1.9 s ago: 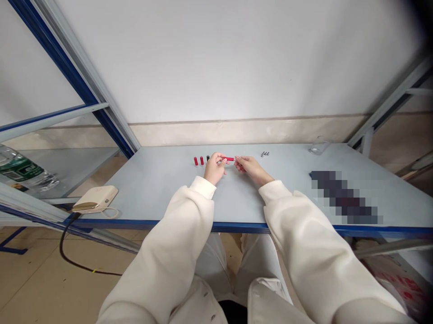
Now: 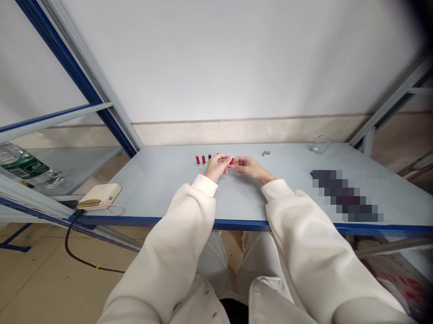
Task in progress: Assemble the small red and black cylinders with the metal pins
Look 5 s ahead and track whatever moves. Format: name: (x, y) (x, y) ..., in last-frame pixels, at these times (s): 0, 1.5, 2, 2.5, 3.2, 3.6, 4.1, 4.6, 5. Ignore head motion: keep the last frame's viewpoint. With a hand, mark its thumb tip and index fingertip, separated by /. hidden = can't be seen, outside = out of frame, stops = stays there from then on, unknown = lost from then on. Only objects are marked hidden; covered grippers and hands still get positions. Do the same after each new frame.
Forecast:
small red cylinder: (232, 162) (246, 152) stops
small black cylinder: (217, 157) (217, 157) (217, 157) (217, 157) (227, 158) (233, 158) (234, 157) (233, 157) (230, 156)
left hand: (233, 157)/(230, 161) (237, 172)/(238, 175) (237, 173)/(238, 176) (236, 172)/(238, 170) (223, 163)/(220, 152) (228, 158)/(232, 156) (229, 159)/(232, 156) (227, 157)/(229, 155) (226, 153)/(226, 157)
right hand: (231, 167)/(232, 167) (246, 156)/(247, 157) (248, 157)/(249, 156) (250, 158)/(249, 159) (249, 161)/(247, 162) (242, 154)/(241, 162) (239, 154)/(240, 163) (237, 158)/(239, 162) (236, 159)/(237, 159)

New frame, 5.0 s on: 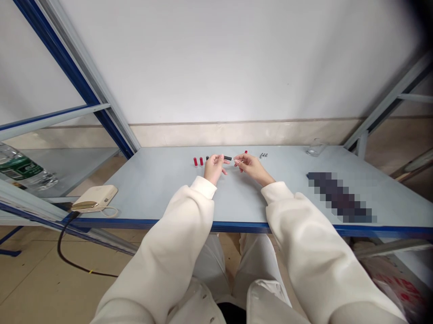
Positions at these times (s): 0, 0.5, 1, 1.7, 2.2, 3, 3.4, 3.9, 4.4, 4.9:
small black cylinder: (228, 158) (226, 158) (225, 157) (239, 162) (246, 157) stops
small black cylinder: (207, 158) (207, 158) (207, 158) (207, 158) (207, 158) (207, 158) (207, 158) (207, 158) (207, 158) (216, 159)
left hand: (224, 154)/(224, 159) (232, 162)/(228, 162) (230, 160)/(226, 162) (241, 166)/(239, 166) (247, 162)/(246, 161) (246, 162)/(245, 161) (244, 161)/(244, 161) (245, 161)/(243, 160) (234, 165)/(235, 161) (214, 163)/(206, 150)
right hand: (233, 161)/(235, 161) (233, 165)/(234, 164) (236, 169)/(237, 167) (251, 164)/(251, 163) (253, 163)/(252, 163) (253, 163)/(253, 163) (249, 162)/(249, 162) (248, 162)/(249, 162) (248, 163)/(249, 163) (248, 164)/(249, 168)

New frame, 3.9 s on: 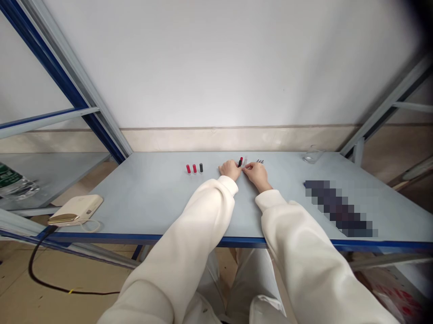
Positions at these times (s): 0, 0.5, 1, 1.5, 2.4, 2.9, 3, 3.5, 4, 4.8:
small black cylinder: (201, 167) (201, 167) (210, 167) (219, 167) (223, 168) (221, 168) (217, 165) (226, 173) (239, 166) (239, 168)
left hand: (241, 168)/(239, 167) (229, 173)/(230, 168) (208, 170)/(200, 157) (215, 165)/(219, 165) (220, 166)/(223, 165) (219, 162)/(219, 167) (224, 166)/(221, 169) (230, 177)/(229, 176) (241, 171)/(240, 170) (204, 172)/(196, 157)
right hand: (243, 169)/(245, 169) (244, 170)/(245, 169) (244, 171)/(245, 175) (236, 166)/(237, 174) (229, 168)/(230, 173) (226, 172)/(227, 173) (226, 173)/(227, 173) (246, 174)/(246, 173) (244, 172)/(245, 172) (246, 175)/(250, 175)

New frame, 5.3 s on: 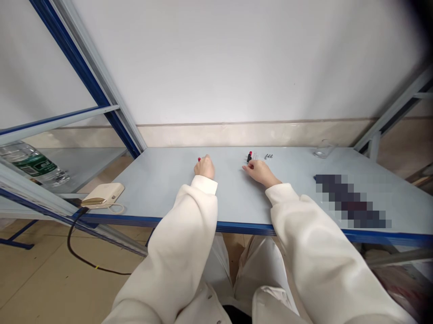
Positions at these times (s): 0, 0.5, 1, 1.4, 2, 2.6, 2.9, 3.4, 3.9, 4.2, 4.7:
small red cylinder: hidden (235, 158) (235, 160) (235, 162) (230, 159) (242, 164) (248, 162) stops
small red cylinder: (200, 159) (200, 159) (200, 159) (200, 159) (200, 159) (200, 159) (200, 159) (200, 159) (211, 161) (217, 163) (232, 166)
left hand: (210, 161)/(213, 162) (231, 158)/(235, 158) (232, 159)/(235, 158) (233, 157)/(234, 162) (235, 161)/(233, 163) (244, 168)/(243, 168) (249, 166)/(248, 166) (244, 165)/(243, 161) (204, 164)/(208, 155) (218, 159)/(219, 162) (232, 158)/(233, 165)
right hand: (244, 167)/(249, 172) (243, 155)/(242, 166) (240, 160)/(241, 164) (238, 164)/(239, 167) (239, 169)/(239, 169) (256, 168)/(256, 169) (255, 167)/(256, 169) (253, 169)/(257, 170) (246, 165)/(250, 174) (241, 166)/(242, 171) (238, 166)/(239, 172)

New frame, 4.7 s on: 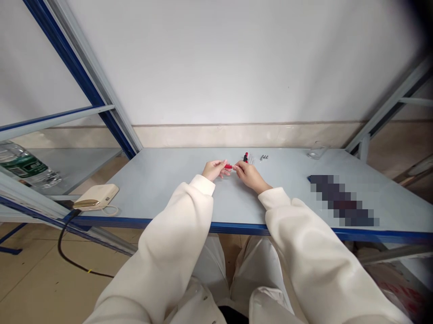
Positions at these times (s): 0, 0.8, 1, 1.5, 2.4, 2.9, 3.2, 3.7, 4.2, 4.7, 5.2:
small red cylinder: (228, 167) (226, 165) (225, 159) (224, 160) (245, 170) (244, 171) (243, 171) (241, 159) (240, 156) (244, 160) (242, 164)
left hand: (229, 159)/(229, 166) (227, 157)/(226, 163) (231, 161)/(228, 162) (230, 163)/(227, 163) (245, 174)/(242, 168) (245, 172)/(246, 169) (242, 169)/(244, 170) (238, 160)/(241, 159) (238, 157)/(240, 154) (242, 159)/(246, 156) (238, 159)/(239, 159)
right hand: (234, 167)/(235, 173) (233, 167)/(231, 167) (233, 168)/(232, 169) (247, 173)/(246, 173) (251, 174)/(253, 173) (251, 172)/(252, 173) (250, 167)/(249, 169) (248, 168)/(249, 169) (247, 168)/(248, 169) (243, 166)/(246, 169) (243, 168)/(244, 169)

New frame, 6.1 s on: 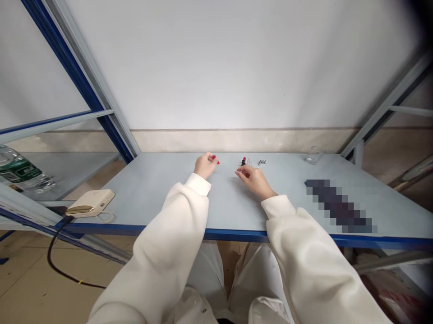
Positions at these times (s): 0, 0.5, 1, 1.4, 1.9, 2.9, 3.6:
small red cylinder: (243, 170) (243, 170) (243, 170) (243, 170) (243, 170) (230, 167) (233, 168)
small red cylinder: (214, 157) (204, 167) stops
left hand: (217, 160)/(218, 162) (206, 172)/(205, 171) (207, 172)/(206, 173) (208, 172)/(206, 172) (229, 170)/(229, 160) (227, 170)/(227, 169) (230, 171)/(229, 169)
right hand: (237, 172)/(237, 174) (239, 173)/(238, 175) (241, 172)/(240, 174) (250, 175)/(252, 180) (251, 177)/(254, 176) (249, 170)/(252, 171) (242, 174)/(239, 171)

